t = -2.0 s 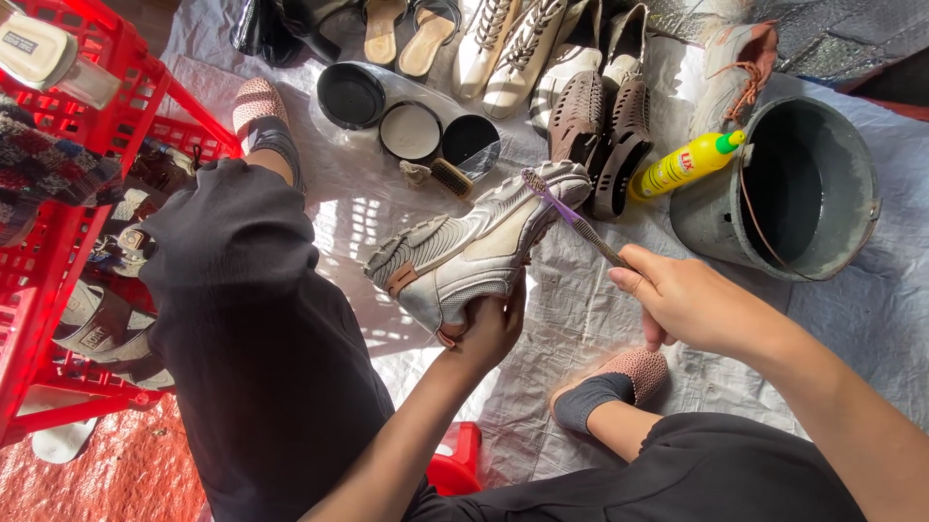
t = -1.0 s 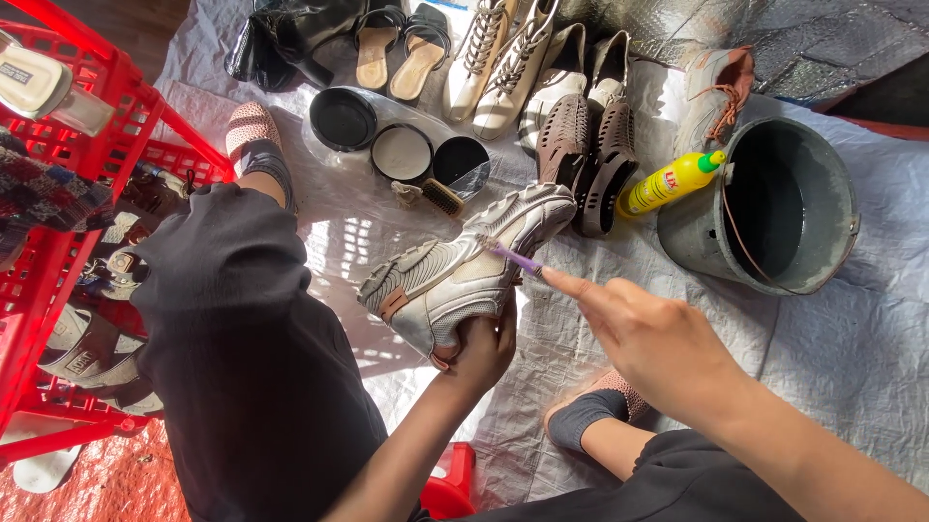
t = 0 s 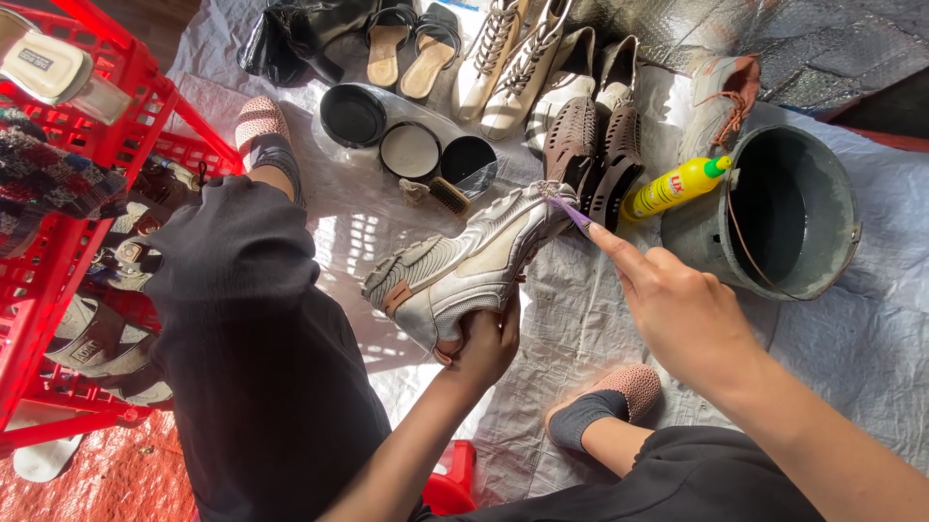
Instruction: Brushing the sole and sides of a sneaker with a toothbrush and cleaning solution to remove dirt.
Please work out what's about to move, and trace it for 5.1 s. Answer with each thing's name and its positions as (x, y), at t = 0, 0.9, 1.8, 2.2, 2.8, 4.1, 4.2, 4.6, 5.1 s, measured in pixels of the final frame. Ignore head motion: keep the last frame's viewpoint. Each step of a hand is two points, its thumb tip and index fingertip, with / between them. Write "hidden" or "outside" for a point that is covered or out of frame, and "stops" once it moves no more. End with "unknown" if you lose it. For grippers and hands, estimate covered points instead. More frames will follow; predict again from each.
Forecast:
grey and white sneaker with orange laces: (466, 268) (466, 267) (461, 266) (463, 269) (470, 268) (457, 260) (458, 262) (464, 253) (541, 245)
purple toothbrush: (582, 222) (603, 223) (580, 222) (578, 221) (565, 240) (592, 214) (535, 254) (610, 216) (823, 276)
left hand: (497, 316)/(507, 291) (500, 313)/(509, 290) (507, 315)/(512, 289) (503, 325)/(519, 295) (492, 310)/(518, 294) (491, 311)/(497, 290) (494, 308)/(498, 289) (502, 296)/(507, 285) (507, 275)/(503, 276)
right hand: (620, 283)/(593, 232) (646, 280)/(621, 224) (607, 275)/(591, 225) (610, 256)/(587, 210) (621, 268)/(594, 227) (605, 281)/(595, 233) (585, 298)/(571, 249) (629, 275)/(622, 237) (812, 379)/(802, 368)

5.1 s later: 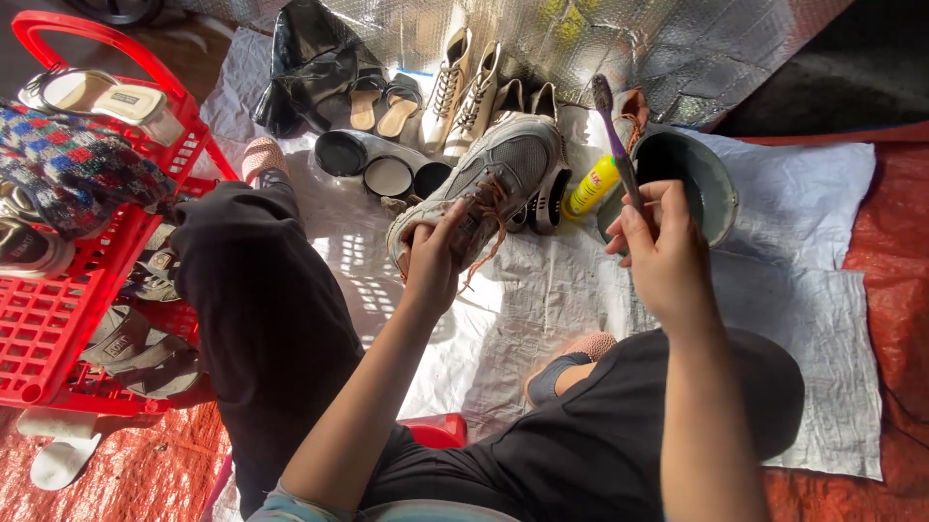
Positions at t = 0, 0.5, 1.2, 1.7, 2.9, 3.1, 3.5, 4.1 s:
grey and white sneaker with orange laces: (479, 191) (520, 200) (524, 209) (522, 208) (517, 219) (514, 219) (498, 240) (487, 212)
purple toothbrush: (618, 148) (584, 215) (568, 220) (518, 248) (453, 281) (445, 288) (445, 283) (545, 178)
left hand: (458, 213)/(457, 221) (473, 213)/(502, 220) (475, 221)/(506, 224) (467, 226)/(517, 241) (510, 264)/(492, 273) (518, 248)/(491, 259) (491, 267)/(471, 273) (441, 214)/(474, 224)
right hand: (631, 210)/(628, 209) (541, 248)/(549, 255) (545, 264)/(543, 273) (491, 293)/(491, 304) (457, 321)/(467, 321) (456, 318)/(468, 317) (461, 309)/(470, 320) (567, 204)/(563, 203)

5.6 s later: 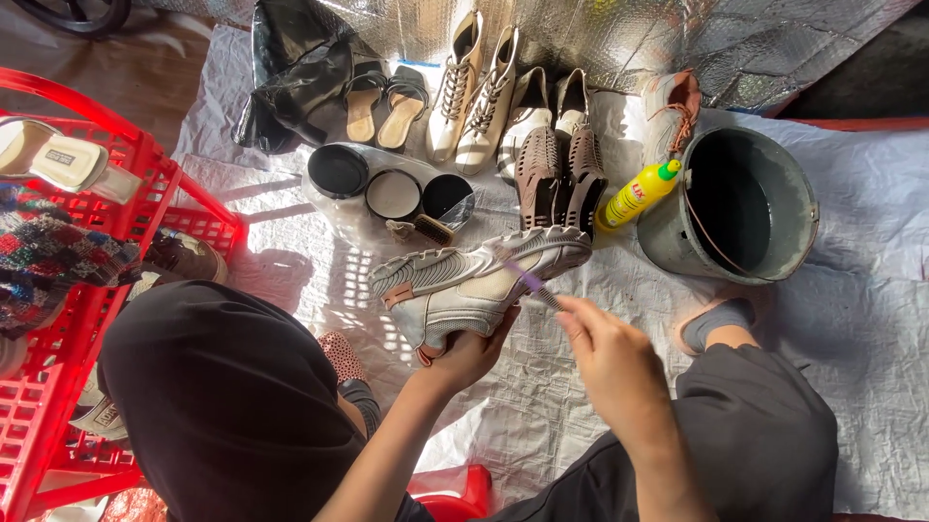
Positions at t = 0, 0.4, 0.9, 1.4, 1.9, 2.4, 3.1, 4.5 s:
grey and white sneaker with orange laces: (472, 287) (470, 293) (456, 290) (462, 288) (489, 280) (500, 285) (527, 260) (556, 277)
purple toothbrush: (533, 283) (523, 278) (484, 269) (516, 269) (604, 264) (555, 283) (625, 252) (660, 260)
left hand: (474, 327)/(495, 303) (472, 329)/(497, 315) (459, 318)/(484, 302) (462, 323)/(487, 304) (492, 315)/(503, 292) (508, 269)/(524, 253) (477, 254)/(494, 271) (484, 268)/(530, 280)
right hand: (559, 322)/(556, 301) (539, 313)/(544, 282) (505, 298)/(516, 291) (543, 297)/(557, 314) (614, 304)/(619, 320) (588, 316)/(587, 334) (644, 295)/(638, 290) (601, 297)/(628, 293)

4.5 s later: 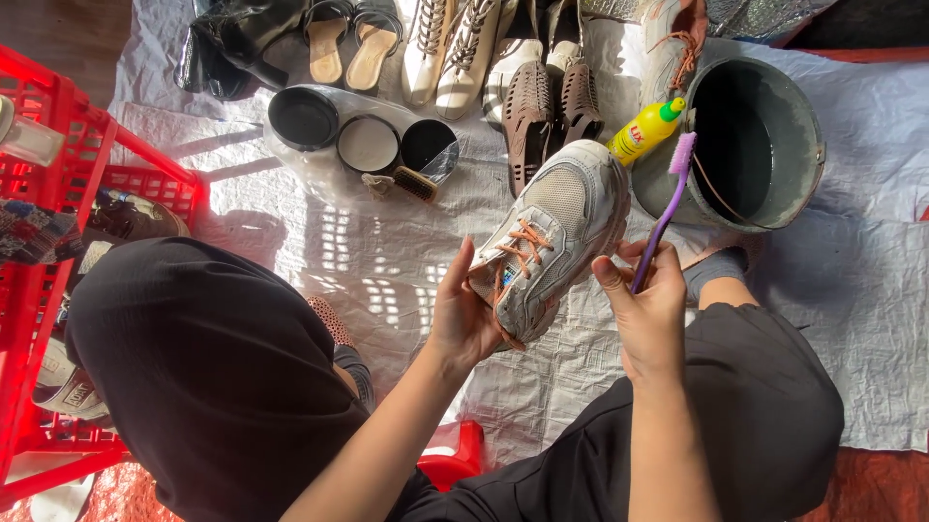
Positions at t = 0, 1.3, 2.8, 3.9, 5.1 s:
grey and white sneaker with orange laces: (552, 236) (602, 267) (498, 241) (508, 256) (500, 280)
purple toothbrush: (665, 215) (720, 205) (585, 225) (577, 252) (613, 230)
left hand: (472, 230)/(522, 240) (555, 320)/(503, 330) (451, 229)/(432, 273) (461, 235)/(439, 274) (477, 269)/(453, 300)
right hand: (600, 257)/(628, 251) (669, 201)/(651, 213) (608, 241)/(614, 256) (613, 253)/(616, 260) (630, 250)/(639, 256)

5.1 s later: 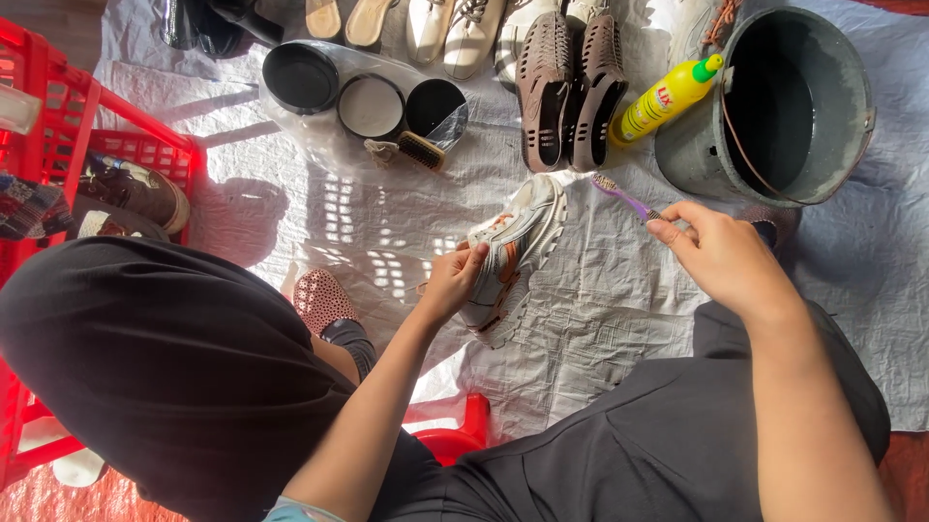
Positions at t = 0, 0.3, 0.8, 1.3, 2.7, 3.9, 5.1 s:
grey and white sneaker with orange laces: (511, 257) (489, 278) (477, 274) (487, 281) stops
purple toothbrush: (636, 206) (643, 212) (566, 248) (523, 269) (523, 248) (521, 270) (529, 258)
left hand: (487, 245)/(461, 277) (475, 269)/(455, 305) (456, 263)/(445, 265) (464, 279)/(464, 299) (503, 311)/(468, 303) (499, 312)/(468, 304) (496, 307)/(467, 300)
right hand: (654, 229)/(664, 235) (655, 250)/(663, 223) (570, 286)/(571, 253) (526, 311)/(529, 281) (520, 286)/(521, 262) (525, 307)/(522, 282) (537, 287)/(531, 266)

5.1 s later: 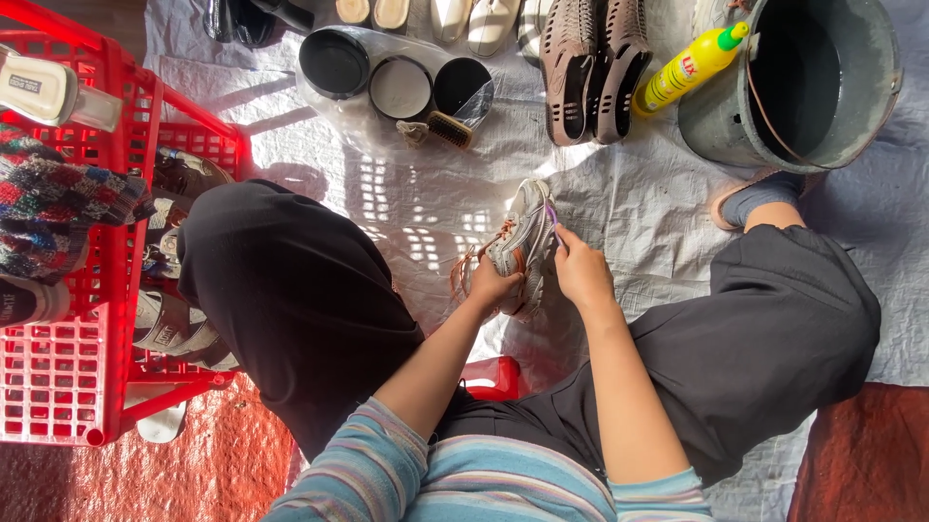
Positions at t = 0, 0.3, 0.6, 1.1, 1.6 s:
purple toothbrush: (555, 225) (553, 209) (552, 201) (553, 207) (558, 222)
right hand: (563, 251)/(557, 232) (562, 231)/(554, 214) (561, 225)/(552, 209) (563, 232)/(554, 214) (564, 249)/(558, 230)

